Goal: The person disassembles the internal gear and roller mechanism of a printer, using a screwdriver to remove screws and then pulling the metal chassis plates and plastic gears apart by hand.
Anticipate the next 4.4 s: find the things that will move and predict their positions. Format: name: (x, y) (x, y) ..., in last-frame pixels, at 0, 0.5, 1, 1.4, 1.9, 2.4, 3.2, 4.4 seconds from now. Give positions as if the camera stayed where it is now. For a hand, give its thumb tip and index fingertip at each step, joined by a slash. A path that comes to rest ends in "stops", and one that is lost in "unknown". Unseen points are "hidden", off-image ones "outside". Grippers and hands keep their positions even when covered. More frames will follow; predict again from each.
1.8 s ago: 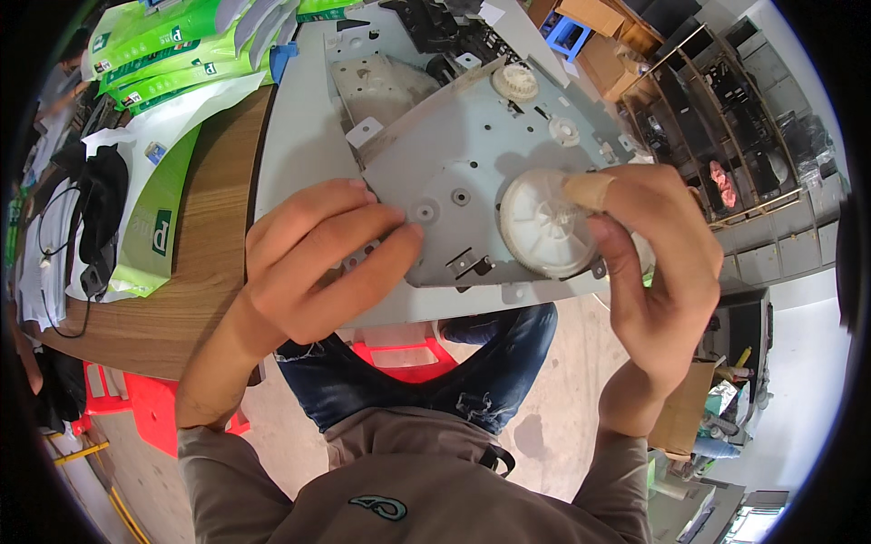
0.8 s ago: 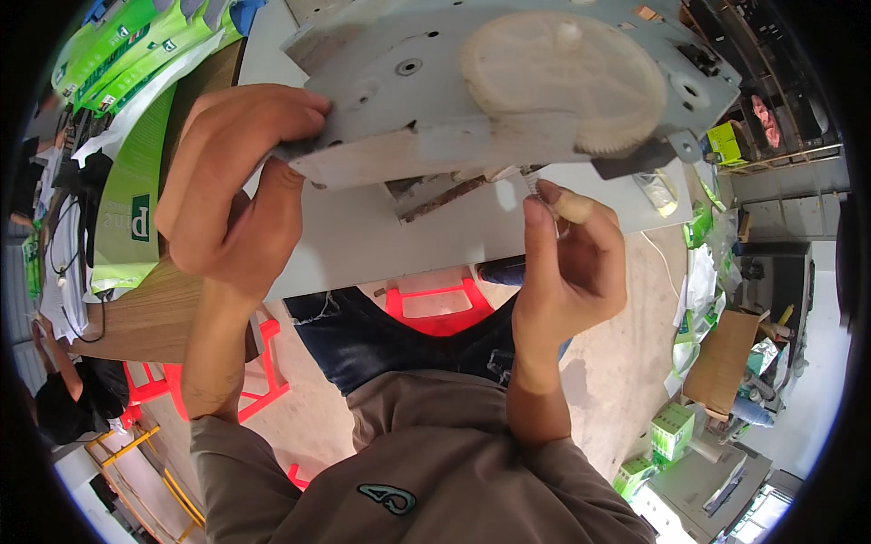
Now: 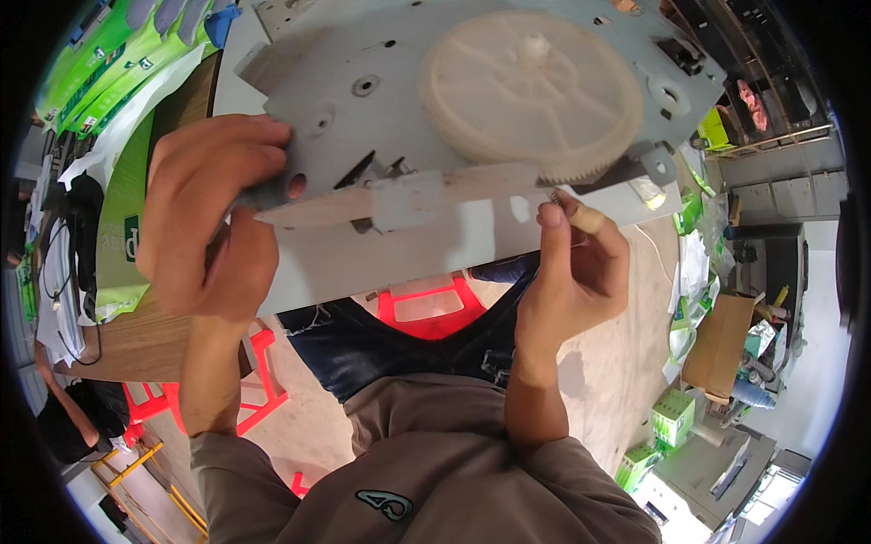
grey metal plate with white gears: (463, 75) (458, 81) (460, 69) (447, 64) (412, 53) outside (413, 31) (414, 35)
small metal coil spring: (555, 197) hidden hidden hidden (530, 162) (528, 158) (583, 180) hidden
left hand: (248, 194)/(257, 136) (270, 168)/(252, 135) (259, 166)/(245, 138) (265, 167)/(247, 140) (245, 159)/(216, 142) (200, 143)/(165, 130) (219, 160)/(206, 162) (259, 182)/(238, 179)
right hand: (548, 206)/(574, 204) (538, 186)/(560, 178) (543, 192)/(568, 179) (531, 181)/(551, 170) (528, 178)/(551, 164) (527, 178)/(549, 165) (578, 198)/(595, 181) (534, 175)/(546, 162)

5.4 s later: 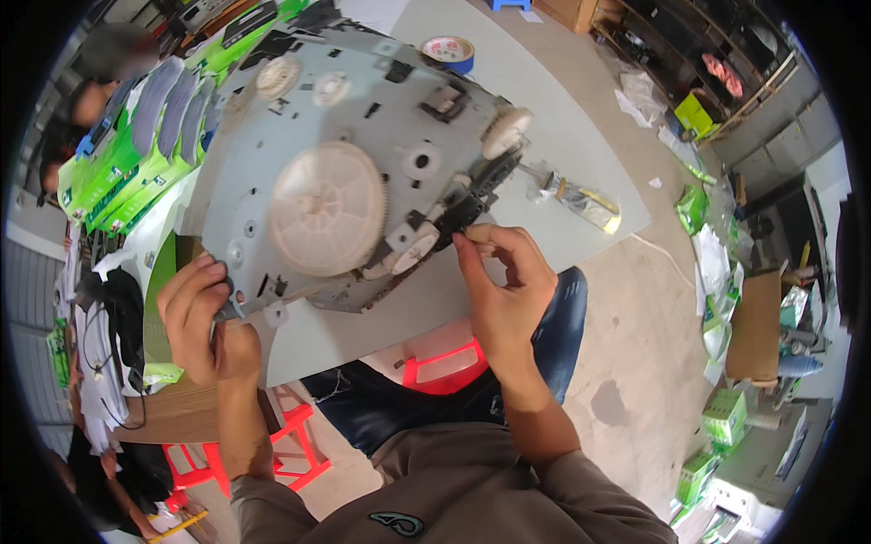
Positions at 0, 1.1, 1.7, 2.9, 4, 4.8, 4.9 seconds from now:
grey metal plate with white gears: (333, 163) (269, 157) (192, 125) (197, 153) (274, 172) (280, 169) (281, 166)
small metal coil spring: (464, 233) (503, 179) (482, 208) (482, 204) (508, 190) (504, 186) (503, 183)
left hand: (225, 289)/(215, 286) (204, 271)/(182, 279) (186, 279)/(153, 277) (188, 286)/(160, 285) (218, 279)/(192, 288) (229, 277)/(200, 287) (232, 276)/(202, 285)
right hand: (464, 243)/(477, 235) (506, 193)/(518, 185) (488, 223)/(501, 210) (484, 219)/(499, 208) (508, 201)/(522, 193) (507, 196)/(520, 190) (505, 194)/(519, 188)

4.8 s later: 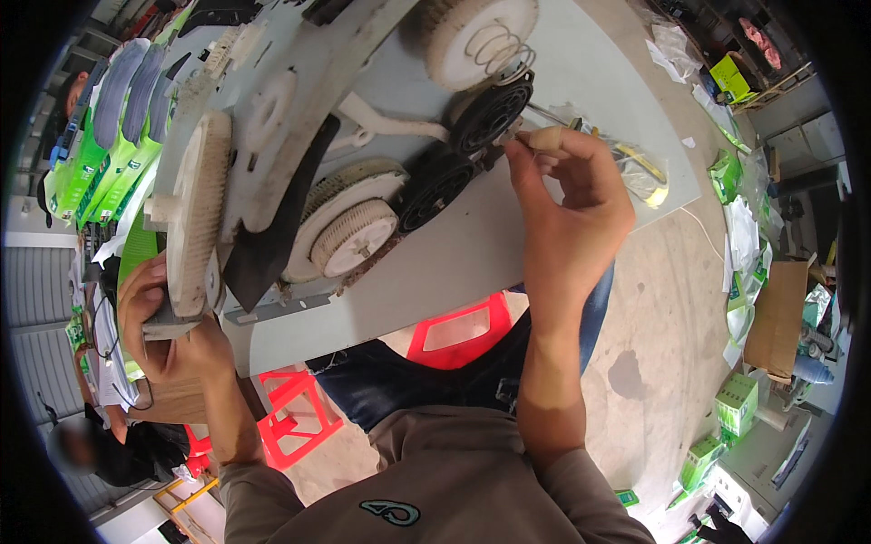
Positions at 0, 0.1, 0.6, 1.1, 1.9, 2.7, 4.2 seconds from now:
grey metal plate with white gears: (225, 136) (225, 132) (224, 125) (127, 150) (96, 155) (101, 163) (300, 139)
left hand: (180, 271)/(148, 290) (182, 270)/(149, 288) (175, 276)/(152, 286) (145, 295)/(123, 299) (144, 302)/(126, 300) (148, 301)/(125, 303) (196, 280)/(173, 276)
right hand: (520, 149)/(538, 141) (517, 146)/(536, 139) (514, 140)/(536, 131) (525, 150)/(550, 139) (510, 139)/(533, 125) (520, 149)/(545, 133) (462, 215)/(489, 194)

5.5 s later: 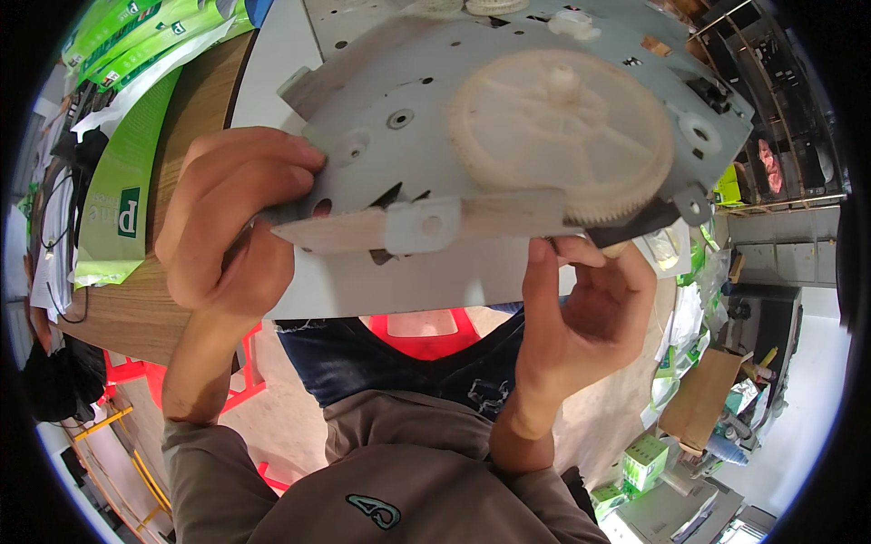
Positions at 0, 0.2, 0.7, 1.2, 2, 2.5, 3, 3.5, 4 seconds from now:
grey metal plate with white gears: (497, 102) (501, 112) (500, 93) (485, 85) (470, 66) (471, 72) (469, 176) (534, 380) (555, 420)
left hand: (266, 216)/(283, 159) (264, 213)/(288, 162) (318, 216)/(300, 194) (309, 228)/(308, 224) (311, 236)/(315, 235) (268, 211)/(255, 198) (146, 375)/(108, 371) (380, 543)/(333, 537) (437, 503)/(423, 504)
right hand: (530, 252)/(592, 231) (530, 249)/(583, 232) (535, 253)/(577, 249) (538, 249)/(574, 246) (538, 242)/(566, 246) (530, 242)/(557, 243) (584, 273)/(611, 255) (679, 302)/(676, 283) (686, 306)/(686, 287)

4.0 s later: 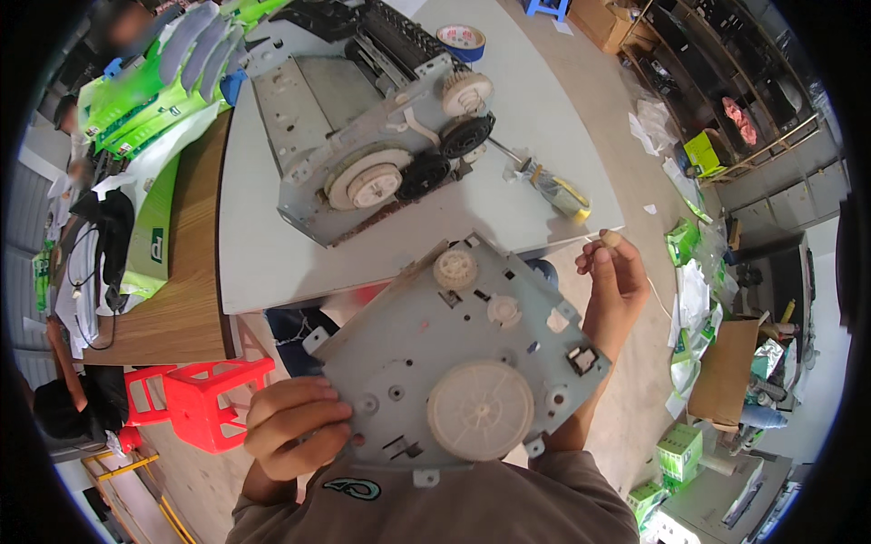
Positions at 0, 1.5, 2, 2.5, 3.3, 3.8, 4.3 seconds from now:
grey metal plate with white gears: (456, 356) (475, 237) (470, 227) (488, 218) (535, 200) (530, 220) (547, 290)
left hand: (356, 430)/(341, 425) (342, 306)/(333, 271) (337, 291)/(329, 270) (346, 287)/(337, 273) (368, 307)/(352, 307) (370, 326)/(355, 315) (370, 356)/(360, 336)
right hand: (602, 248)/(602, 233) (530, 171)/(550, 126) (558, 144)/(570, 119) (572, 147)/(588, 135) (603, 130)/(613, 128) (600, 151)/(627, 154) (614, 241)/(638, 234)

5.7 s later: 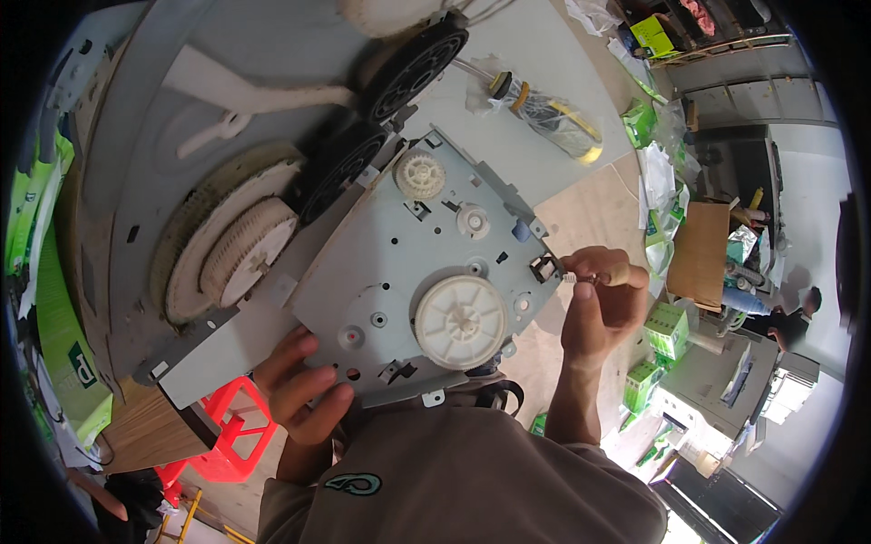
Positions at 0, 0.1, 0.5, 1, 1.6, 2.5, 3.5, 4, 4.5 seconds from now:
grey metal plate with white gears: (425, 272) (422, 270) (422, 270) (415, 269) (415, 273) (439, 295) (464, 316) (493, 317) (473, 307)
small metal coil spring: (574, 279) (574, 283) (561, 295) (491, 217) (477, 224) (518, 187) (538, 174) hidden hidden
left hand: (348, 384)/(347, 391) (348, 384)/(347, 391) (347, 384)/(349, 387) (359, 374)/(357, 386) (359, 375)/(353, 387) (358, 384)/(311, 401) (380, 396)/(318, 406) (375, 381)/(315, 373) (329, 368)/(269, 355)
right hand: (580, 281)/(605, 276) (571, 286)/(597, 280) (550, 295)/(574, 287) (501, 231)/(512, 200) (490, 233)/(495, 212) (539, 184)/(564, 135) (569, 169)/(517, 60) (525, 79)/(550, 29) (516, 84)/(550, 29)

